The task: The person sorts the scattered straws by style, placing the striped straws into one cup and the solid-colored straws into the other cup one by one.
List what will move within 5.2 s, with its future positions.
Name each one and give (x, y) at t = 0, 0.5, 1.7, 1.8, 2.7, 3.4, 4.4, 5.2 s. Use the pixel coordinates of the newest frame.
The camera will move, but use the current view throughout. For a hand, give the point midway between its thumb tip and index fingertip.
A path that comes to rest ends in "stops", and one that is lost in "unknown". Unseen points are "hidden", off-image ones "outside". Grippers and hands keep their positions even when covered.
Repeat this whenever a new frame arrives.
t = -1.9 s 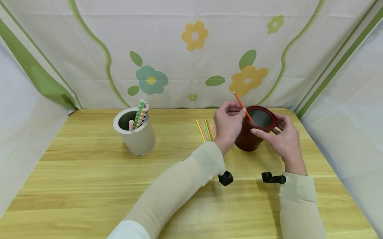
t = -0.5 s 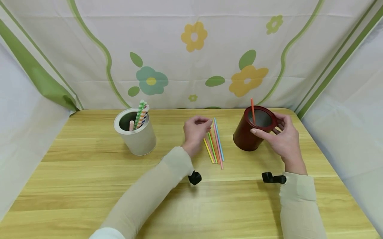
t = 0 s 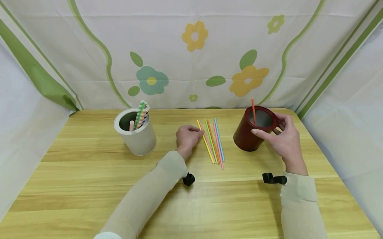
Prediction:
yellow straw: (206, 142) (205, 142) (197, 142) (196, 142) (198, 134) (209, 115) (238, 107) (246, 111)
left hand: (203, 132) (204, 136) (196, 133) (195, 133) (194, 126) (205, 109) (237, 103) (250, 111)

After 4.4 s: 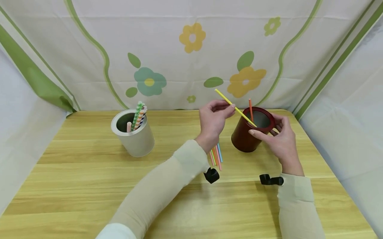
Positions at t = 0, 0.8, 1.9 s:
yellow straw: (236, 108) (244, 112) (247, 116)
left hand: (235, 104) (247, 112) (207, 121)

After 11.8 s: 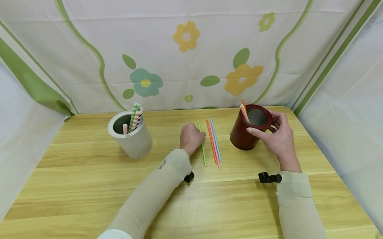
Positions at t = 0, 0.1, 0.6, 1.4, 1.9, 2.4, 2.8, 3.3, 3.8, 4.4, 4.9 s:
green straw: (202, 143) (202, 143) (202, 143) (203, 142) (200, 142) (199, 140) (201, 133) (205, 121) (208, 108) (226, 95) (236, 104)
left hand: (201, 138) (201, 138) (202, 138) (201, 133) (200, 131) (199, 130) (200, 123) (201, 113) (205, 101) (223, 90) (236, 101)

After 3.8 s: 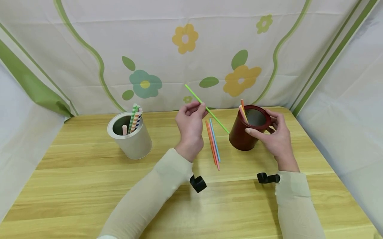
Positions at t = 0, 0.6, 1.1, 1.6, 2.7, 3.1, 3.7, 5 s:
green straw: (207, 109) (225, 96) (235, 105) (241, 108) (244, 114) stops
left hand: (203, 102) (222, 91) (234, 101) (242, 108) (238, 109) (223, 112) (207, 130) (205, 139)

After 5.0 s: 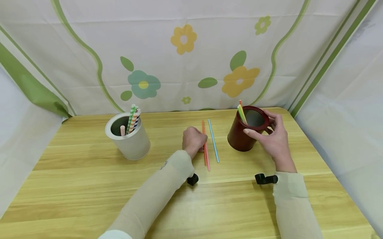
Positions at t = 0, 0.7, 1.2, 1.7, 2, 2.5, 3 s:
orange straw: (205, 143) (202, 143) (199, 137) (194, 133) (191, 129) (192, 117) (209, 99)
left hand: (204, 140) (203, 137) (199, 129) (193, 125) (190, 123) (192, 113) (211, 97)

